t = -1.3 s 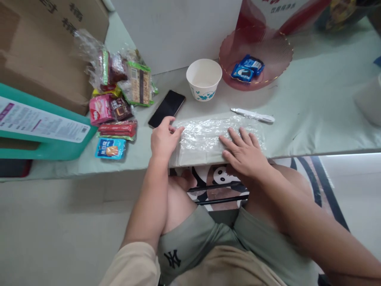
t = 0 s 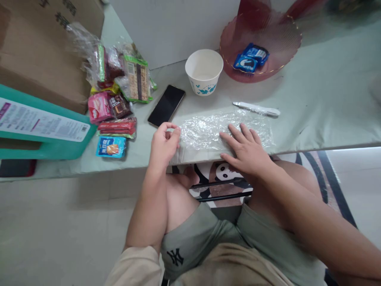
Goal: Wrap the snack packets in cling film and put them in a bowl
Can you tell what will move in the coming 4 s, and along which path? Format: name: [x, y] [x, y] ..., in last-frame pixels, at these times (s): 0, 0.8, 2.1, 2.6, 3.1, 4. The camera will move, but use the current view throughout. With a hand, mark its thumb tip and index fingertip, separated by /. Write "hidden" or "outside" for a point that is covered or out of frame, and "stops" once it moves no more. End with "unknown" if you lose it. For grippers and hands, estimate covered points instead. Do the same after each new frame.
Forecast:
clear cling film sheet: [221, 134] [222, 135] [223, 130] [224, 141] [214, 139] [218, 109]
left hand: [182, 130]/[179, 130] [186, 132]/[180, 137] [211, 132]/[211, 117] [207, 145]/[216, 132] [201, 128]/[203, 120] [201, 118]/[200, 108]
right hand: [221, 153]/[219, 134] [221, 153]/[219, 135] [234, 136]/[235, 121] [238, 139]/[233, 127] [226, 135]/[226, 136] [232, 116]/[230, 103]

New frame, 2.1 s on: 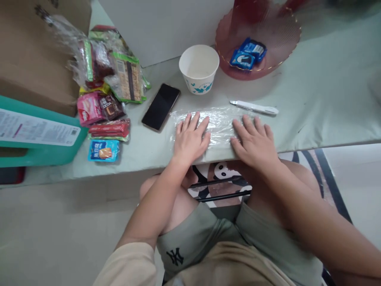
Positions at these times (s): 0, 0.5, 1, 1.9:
clear cling film sheet: [221, 130] [222, 142] [211, 140] [215, 110]
left hand: [208, 132]/[208, 117] [204, 146]/[214, 132] [197, 129]/[200, 121] [197, 120]/[195, 108]
right hand: [231, 136]/[232, 120] [236, 140]/[231, 127] [224, 135]/[223, 137] [229, 117]/[227, 103]

